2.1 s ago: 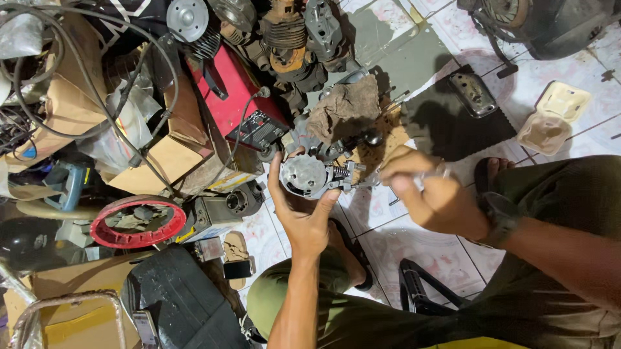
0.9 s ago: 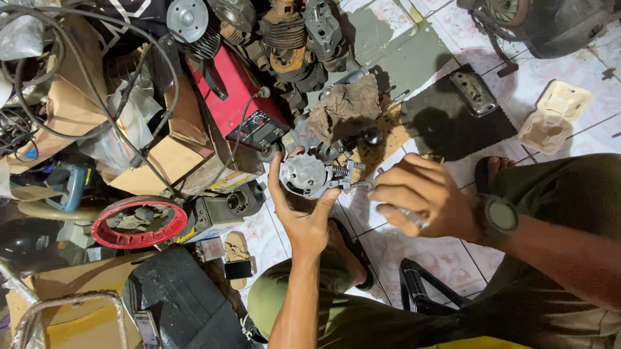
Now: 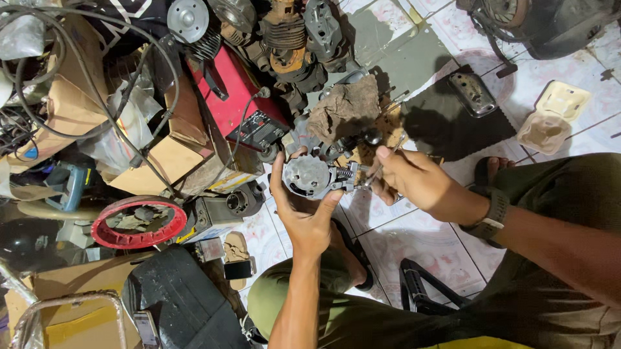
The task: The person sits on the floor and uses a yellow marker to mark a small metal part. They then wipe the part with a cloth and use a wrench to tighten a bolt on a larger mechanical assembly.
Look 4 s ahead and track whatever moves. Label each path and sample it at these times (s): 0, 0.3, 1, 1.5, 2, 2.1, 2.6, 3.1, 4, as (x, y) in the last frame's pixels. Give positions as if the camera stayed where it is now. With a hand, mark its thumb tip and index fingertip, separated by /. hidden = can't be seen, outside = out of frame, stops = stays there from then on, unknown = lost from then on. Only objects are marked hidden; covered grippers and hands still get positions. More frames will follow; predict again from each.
silver metal wrench: (384, 160) (415, 157) (392, 159) (409, 174) (400, 170) (395, 159) (411, 180) (399, 166) (395, 199)
right hand: (384, 147)/(367, 173) (402, 154)/(386, 159) (388, 154)/(373, 176) (391, 172)/(379, 173) (385, 169)/(373, 174) (390, 158)/(373, 171) (390, 177)/(381, 176) (390, 168)/(376, 172) (380, 201)/(371, 190)

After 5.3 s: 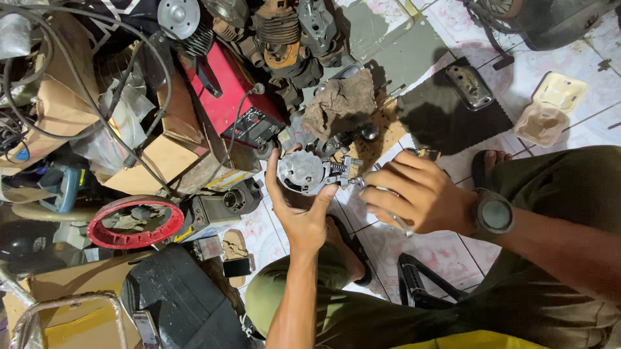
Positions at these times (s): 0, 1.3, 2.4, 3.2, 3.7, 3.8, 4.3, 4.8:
silver metal wrench: (384, 207) (404, 147) (393, 190) (390, 200) (385, 154) (382, 155) (395, 193) (393, 170)
right hand: (367, 213)/(359, 195) (396, 142)/(380, 154) (375, 192)/(361, 183) (369, 200)/(370, 195) (378, 155)/(372, 166) (380, 145)/(375, 167) (375, 195)/(368, 189) (376, 174)/(371, 170)

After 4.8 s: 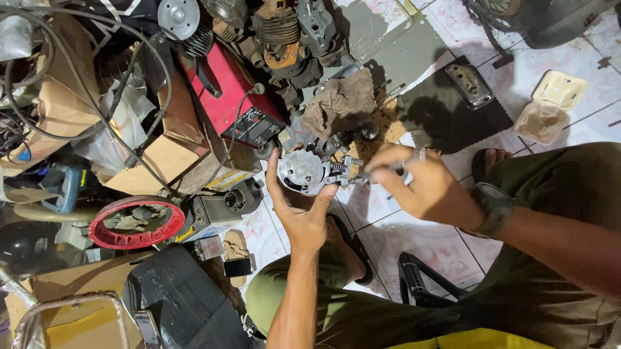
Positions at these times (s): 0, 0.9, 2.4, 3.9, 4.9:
silver metal wrench: (391, 169) (385, 197) (390, 177) (383, 187) (385, 197)
right hand: (375, 173)/(370, 169) (365, 198)/(365, 191) (371, 182)/(370, 169) (367, 190)/(363, 179) (368, 208)/(370, 197)

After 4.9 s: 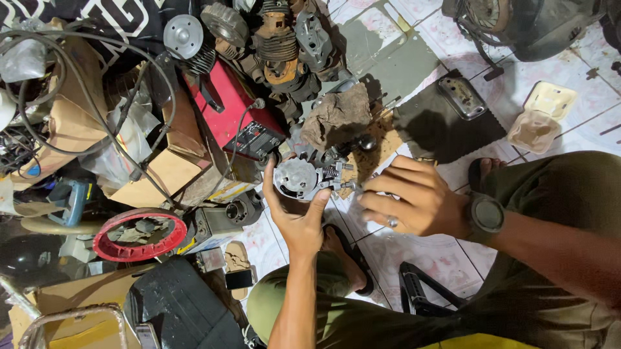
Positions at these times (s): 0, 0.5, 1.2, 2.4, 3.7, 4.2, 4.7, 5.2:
silver metal wrench: (376, 205) (376, 163) (376, 204) (377, 202) (371, 213) (375, 163) (386, 200) (386, 178)
right hand: (359, 215)/(361, 205) (380, 150)/(368, 166) (366, 213)/(358, 201) (370, 207)/(359, 198) (365, 221)/(360, 209) (378, 150)/(363, 167) (374, 209)/(364, 198) (377, 176)/(364, 173)

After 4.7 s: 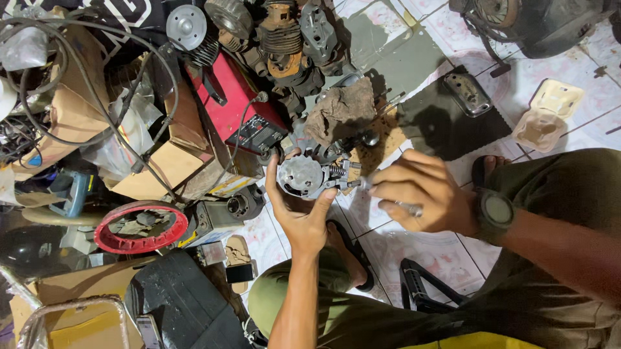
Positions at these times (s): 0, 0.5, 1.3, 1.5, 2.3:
silver metal wrench: (392, 197) (392, 174) (395, 190) (384, 207) (379, 161)
right hand: (379, 205)/(369, 194) (383, 172)/(370, 169) (383, 194)/(375, 182) (376, 214)/(365, 203) (384, 146)/(368, 165)

